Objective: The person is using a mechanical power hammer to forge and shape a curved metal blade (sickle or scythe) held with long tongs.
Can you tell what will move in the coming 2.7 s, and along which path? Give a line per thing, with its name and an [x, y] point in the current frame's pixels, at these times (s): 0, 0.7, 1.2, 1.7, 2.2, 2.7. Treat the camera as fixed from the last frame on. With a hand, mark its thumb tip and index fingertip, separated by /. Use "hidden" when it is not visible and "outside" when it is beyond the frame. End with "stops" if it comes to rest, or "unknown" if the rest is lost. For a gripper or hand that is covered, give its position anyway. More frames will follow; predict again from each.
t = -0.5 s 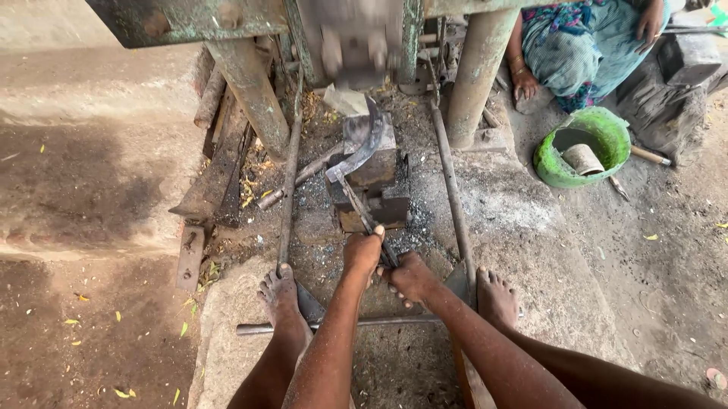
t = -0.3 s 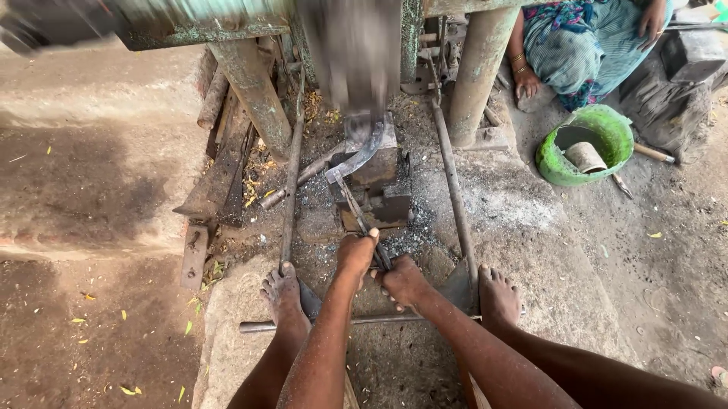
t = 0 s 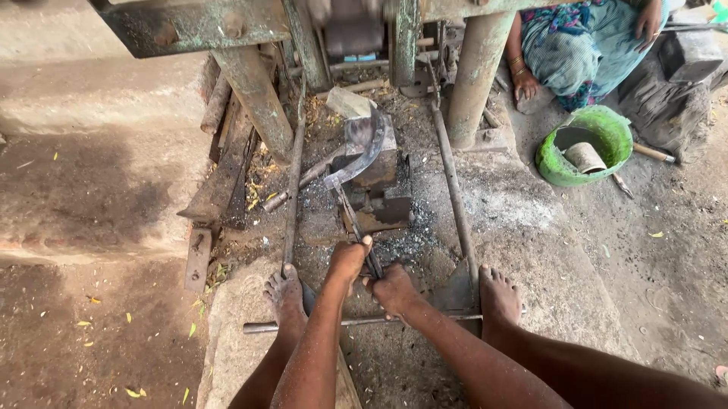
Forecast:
curved metal sickle blade: [367, 156] [366, 166] [350, 162] [354, 144] [354, 144] [351, 161]
long metal tongs: [356, 229] [354, 241] [351, 230] [365, 196] [359, 210] [352, 227]
left hand: [369, 243]/[368, 253] [367, 252]/[366, 265] [371, 243]/[370, 254] [382, 204]/[378, 216] [376, 216]/[373, 229] [368, 232]/[366, 245]
right hand: [364, 283]/[374, 298] [360, 294]/[368, 307] [374, 285]/[381, 297] [388, 243]/[394, 249] [380, 257]/[391, 266] [372, 278]/[376, 283]

